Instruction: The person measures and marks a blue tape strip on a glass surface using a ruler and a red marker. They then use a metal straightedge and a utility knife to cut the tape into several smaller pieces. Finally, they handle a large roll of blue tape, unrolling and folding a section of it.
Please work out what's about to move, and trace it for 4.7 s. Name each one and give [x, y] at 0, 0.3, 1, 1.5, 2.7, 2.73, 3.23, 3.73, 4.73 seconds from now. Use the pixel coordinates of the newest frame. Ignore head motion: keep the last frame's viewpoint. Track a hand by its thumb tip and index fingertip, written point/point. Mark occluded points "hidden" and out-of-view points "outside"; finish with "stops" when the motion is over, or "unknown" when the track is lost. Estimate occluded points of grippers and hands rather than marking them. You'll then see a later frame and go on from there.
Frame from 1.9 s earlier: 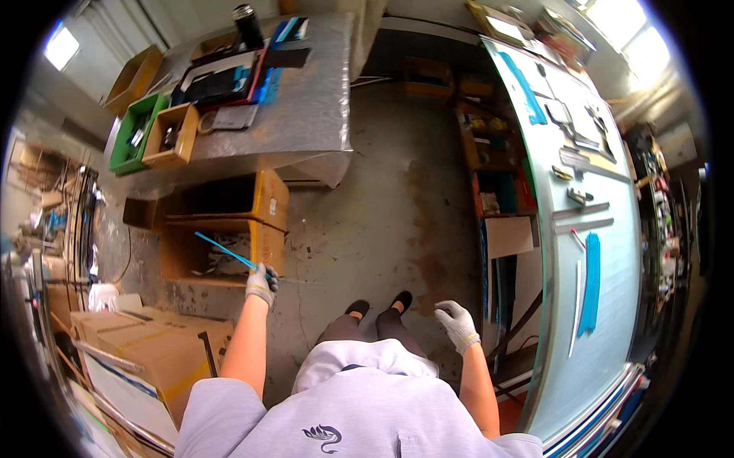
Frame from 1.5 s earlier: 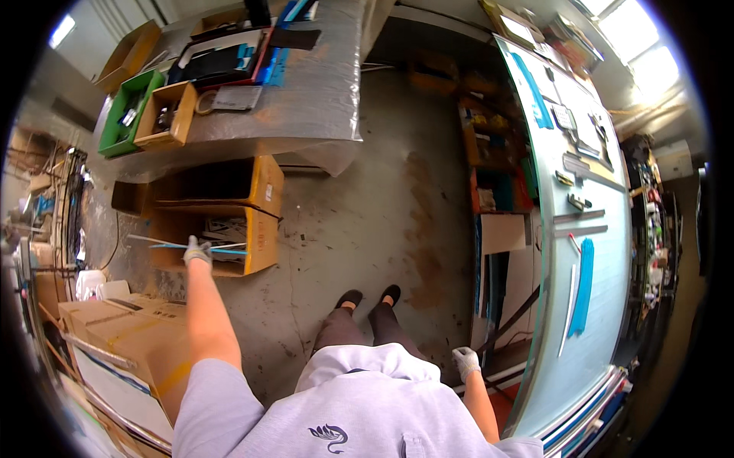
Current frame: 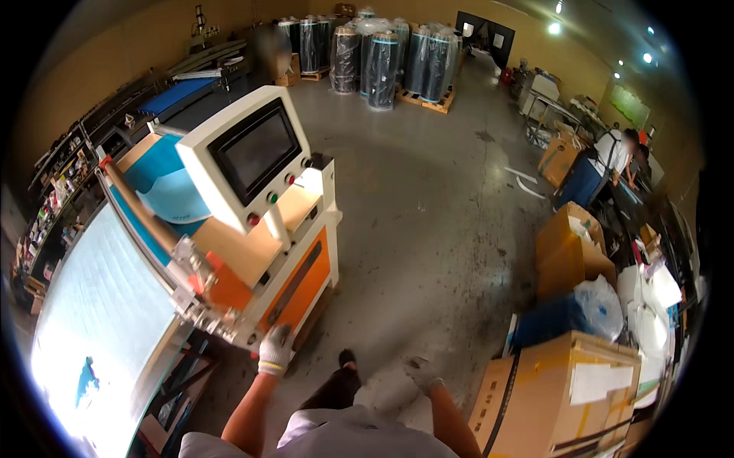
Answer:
light blue tape sheet: [177, 197] [177, 197] [177, 197] [177, 197] [285, 117] [288, 116] [286, 122] [274, 146] [294, 135]
large roll of blue tape: [155, 166] [155, 166] [155, 166] [155, 166] [155, 166] [155, 166] [155, 166] [155, 166] [237, 195]
left hand: [291, 339]/[287, 331] [348, 212]/[345, 190] [283, 127]/[272, 127] [221, 164]/[210, 179] [319, 201]/[308, 217] [318, 204]/[308, 219] [304, 199]/[299, 207] [315, 166]/[313, 171] [290, 225]/[292, 231]
right hand: [405, 366]/[407, 366] [448, 313]/[447, 317] [445, 189]/[446, 192] [358, 143]/[357, 145] [286, 101]/[284, 103] [287, 101]/[285, 103] [271, 100]/[269, 102] [268, 109]/[267, 110] [286, 105]/[285, 106]

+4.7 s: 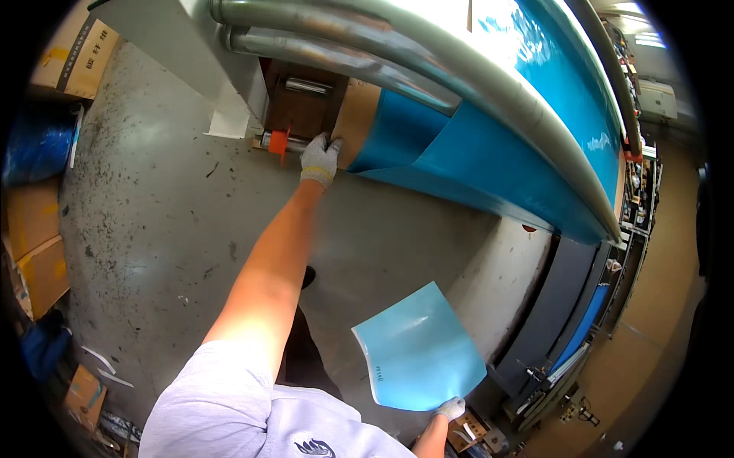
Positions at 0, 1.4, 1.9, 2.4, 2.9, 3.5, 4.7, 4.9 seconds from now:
light blue tape sheet: [420, 350] [422, 378] [422, 421] outside [491, 334] [503, 266] [487, 257] [476, 256]
large roll of blue tape: [470, 166] [472, 165] [497, 196] [509, 206] [502, 195] [484, 179] [508, 196] [509, 203]
left hand: [338, 139]/[333, 137] [415, 348]/[417, 339] [379, 363]/[384, 362] [353, 364]/[351, 361] [345, 372]/[343, 368] [364, 382]/[361, 378] [371, 395]/[372, 390] [373, 397]/[375, 393]
right hand: [458, 396]/[458, 392] [446, 414]/[444, 409] [435, 453]/[431, 454] outside [504, 381]/[502, 377] [535, 287]/[535, 276] [510, 298]/[504, 293] [510, 348]/[521, 342]

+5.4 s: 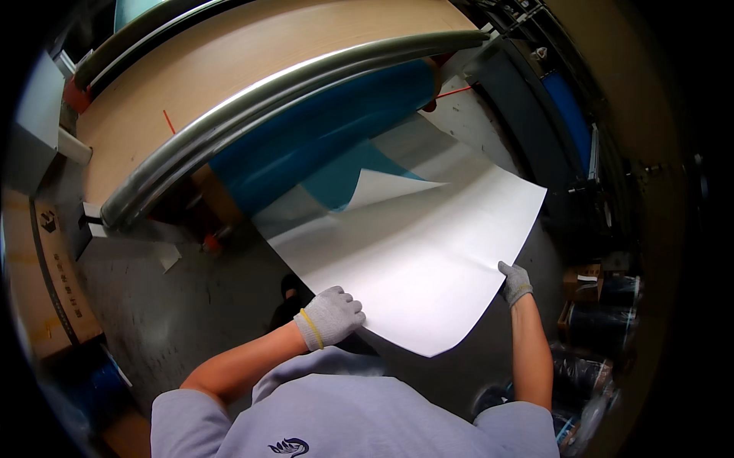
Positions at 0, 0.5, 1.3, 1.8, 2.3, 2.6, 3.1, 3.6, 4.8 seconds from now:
large roll of blue tape: [321, 128] [323, 131] [311, 134] [312, 138] [307, 141] [304, 143] [319, 132] [315, 137] [279, 140]
left hand: [352, 323]/[352, 318] [210, 189]/[201, 178] [206, 233]/[210, 229] [197, 198]/[196, 199] [209, 223]/[206, 220] [178, 187]/[188, 192] [183, 208]/[183, 214] [188, 209]/[189, 212] [217, 198]/[217, 197]
right hand: [497, 262]/[496, 260] [505, 268]/[503, 268] [449, 269]/[448, 271] [395, 272]/[394, 275] [342, 266]/[340, 270] [337, 228]/[341, 225] [318, 158]/[331, 137] [303, 166]/[318, 141] [299, 152]/[298, 110]

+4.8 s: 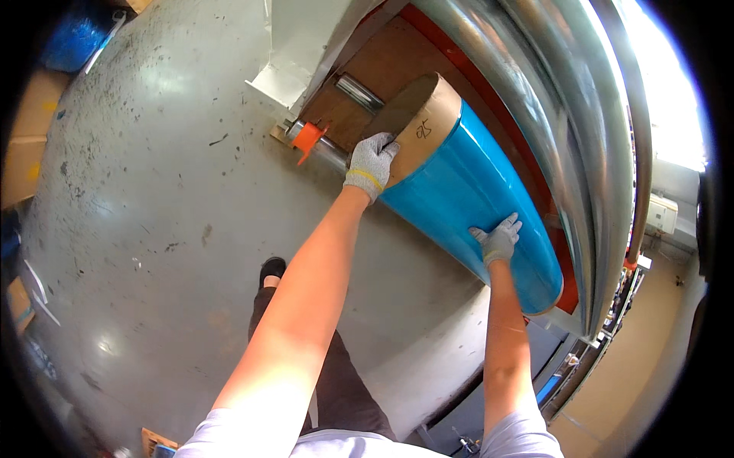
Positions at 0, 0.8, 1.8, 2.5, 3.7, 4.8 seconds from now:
large roll of blue tape: [470, 195] [464, 212] [452, 204] [455, 204] [463, 203] [463, 203]
left hand: [399, 145]/[394, 140] [425, 98]/[409, 98] [426, 82]/[406, 78] [399, 106]/[383, 108] [254, 322]/[235, 320] [148, 316]/[157, 326]
right hand: [470, 231]/[517, 216] [429, 228]/[477, 203] [497, 190]/[511, 184] [499, 210]/[514, 206] [412, 346]/[416, 342] unknown

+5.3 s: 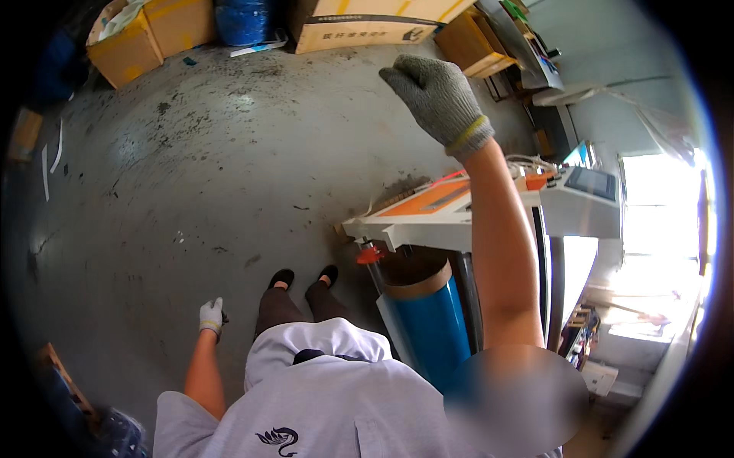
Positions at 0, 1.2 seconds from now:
left hand: [218, 297]/[221, 306] [372, 268]/[370, 261]
right hand: [389, 80]/[401, 85] [406, 273]/[409, 240]

